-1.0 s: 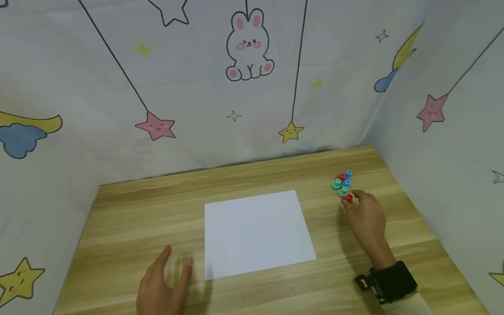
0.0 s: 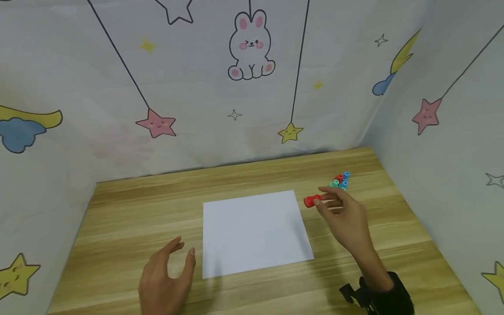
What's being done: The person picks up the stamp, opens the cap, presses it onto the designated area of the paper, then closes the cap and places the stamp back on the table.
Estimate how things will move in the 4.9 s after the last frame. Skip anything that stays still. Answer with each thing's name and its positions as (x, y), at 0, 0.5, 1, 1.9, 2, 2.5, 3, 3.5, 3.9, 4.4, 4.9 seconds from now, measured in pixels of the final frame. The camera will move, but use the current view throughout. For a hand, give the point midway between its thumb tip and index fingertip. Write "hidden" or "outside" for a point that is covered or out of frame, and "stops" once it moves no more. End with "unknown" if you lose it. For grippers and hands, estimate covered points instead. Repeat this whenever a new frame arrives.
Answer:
red stamp: (313, 201) (261, 224) (249, 239) (256, 257) (257, 259) (268, 236) (242, 208) (214, 203) (208, 202) stops
red stamp cap: (307, 202) (255, 226) (242, 240) hidden hidden hidden hidden hidden hidden hidden hidden
white sheet of paper: (254, 233) (254, 233) (254, 233) (254, 233) (254, 233) (254, 233) (254, 233) (254, 233) (254, 233) (254, 233) (254, 222)
left hand: (184, 243) (223, 236) (240, 238) (245, 255) (235, 254) (203, 263) (191, 270) (185, 272) (179, 273) (173, 275) (173, 276)
right hand: (312, 195) (263, 218) (250, 235) (255, 252) (261, 248) (267, 229) (236, 207) (207, 203) (200, 202) stops

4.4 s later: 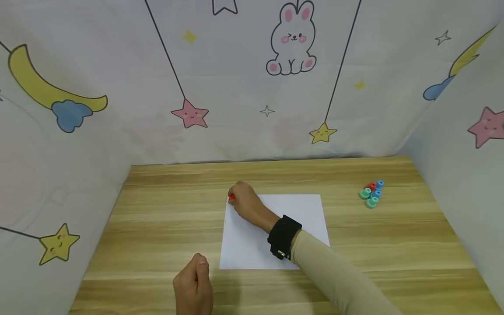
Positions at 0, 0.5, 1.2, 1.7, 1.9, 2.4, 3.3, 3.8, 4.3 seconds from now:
red stamp: (232, 199) (232, 196) (249, 199) (272, 234) (278, 239) (283, 239) (283, 257) (286, 253) (279, 252)
red stamp cap: hidden hidden hidden (239, 238) (253, 237) (262, 235) (264, 254) hidden hidden
left hand: (198, 266) (198, 267) (206, 259) (238, 237) (251, 236) (260, 235) (262, 253) (267, 250) (264, 245)
right hand: (227, 199) (226, 196) (239, 195) (260, 225) (266, 232) (268, 235) (269, 250) (273, 241) (265, 242)

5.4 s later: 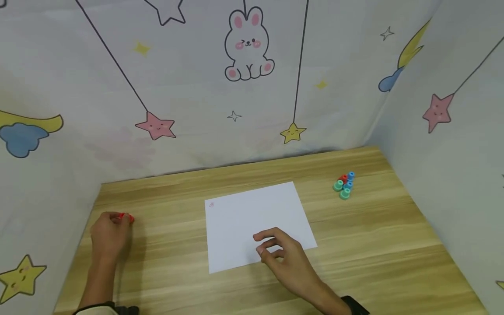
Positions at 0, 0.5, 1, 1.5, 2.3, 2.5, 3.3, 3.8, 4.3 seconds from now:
mint green stamp: (346, 193) (346, 193) (346, 193) (346, 193) (346, 193) (346, 193) (347, 191) (345, 192) (316, 196)
left hand: (121, 214) (122, 214) (137, 212) (214, 234) (224, 244) (227, 248) (227, 254) (227, 254) (232, 250)
right hand: (251, 242) (257, 240) (259, 240) (262, 237) (291, 212) (317, 196) (342, 189) (343, 187) (315, 189)

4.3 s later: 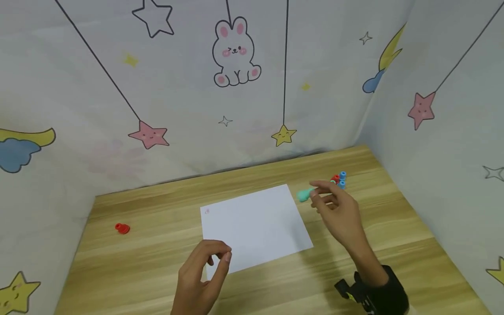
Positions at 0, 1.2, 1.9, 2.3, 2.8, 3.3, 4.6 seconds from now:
mint green stamp: (306, 194) (249, 248) (256, 261) (266, 240) (250, 215) (239, 201) (212, 202)
mint green stamp cap: (302, 196) (249, 250) hidden hidden hidden hidden hidden
left hand: (226, 250) (247, 246) unknown
right hand: (305, 188) (250, 243) (263, 251) (267, 234) (249, 212) (235, 201) (209, 203)

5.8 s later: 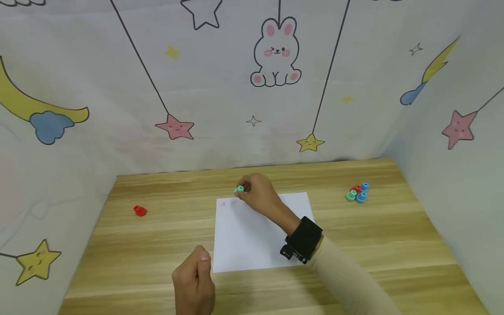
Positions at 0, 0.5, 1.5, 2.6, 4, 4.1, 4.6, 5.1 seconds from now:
mint green stamp: (239, 190) (264, 216) (281, 244) (283, 256) (206, 233) (192, 228) (164, 217) (168, 218)
mint green stamp cap: hidden (227, 248) (261, 243) (265, 257) (201, 232) (188, 228) hidden hidden
left hand: (203, 259) (224, 247) (258, 241) (262, 255) (188, 228) (176, 223) (154, 213) (155, 214)
right hand: (233, 191) (252, 210) (267, 239) (267, 248) (264, 246) (265, 245) (272, 243) (273, 242)

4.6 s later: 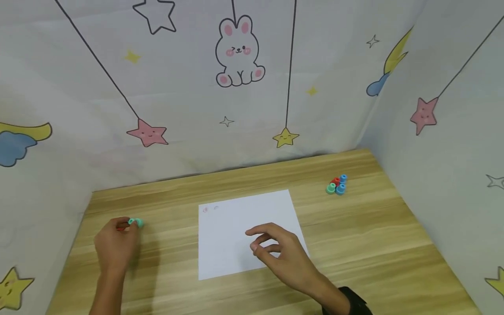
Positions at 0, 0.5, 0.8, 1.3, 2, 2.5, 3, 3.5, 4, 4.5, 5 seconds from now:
left hand: (132, 219) (134, 220) (134, 219) (134, 218) (191, 230) (206, 239) (207, 241) (208, 245) (203, 249) stops
right hand: (244, 238) (246, 237) (247, 236) (250, 238) (255, 235) (260, 229) (293, 202) (328, 186) (336, 184) stops

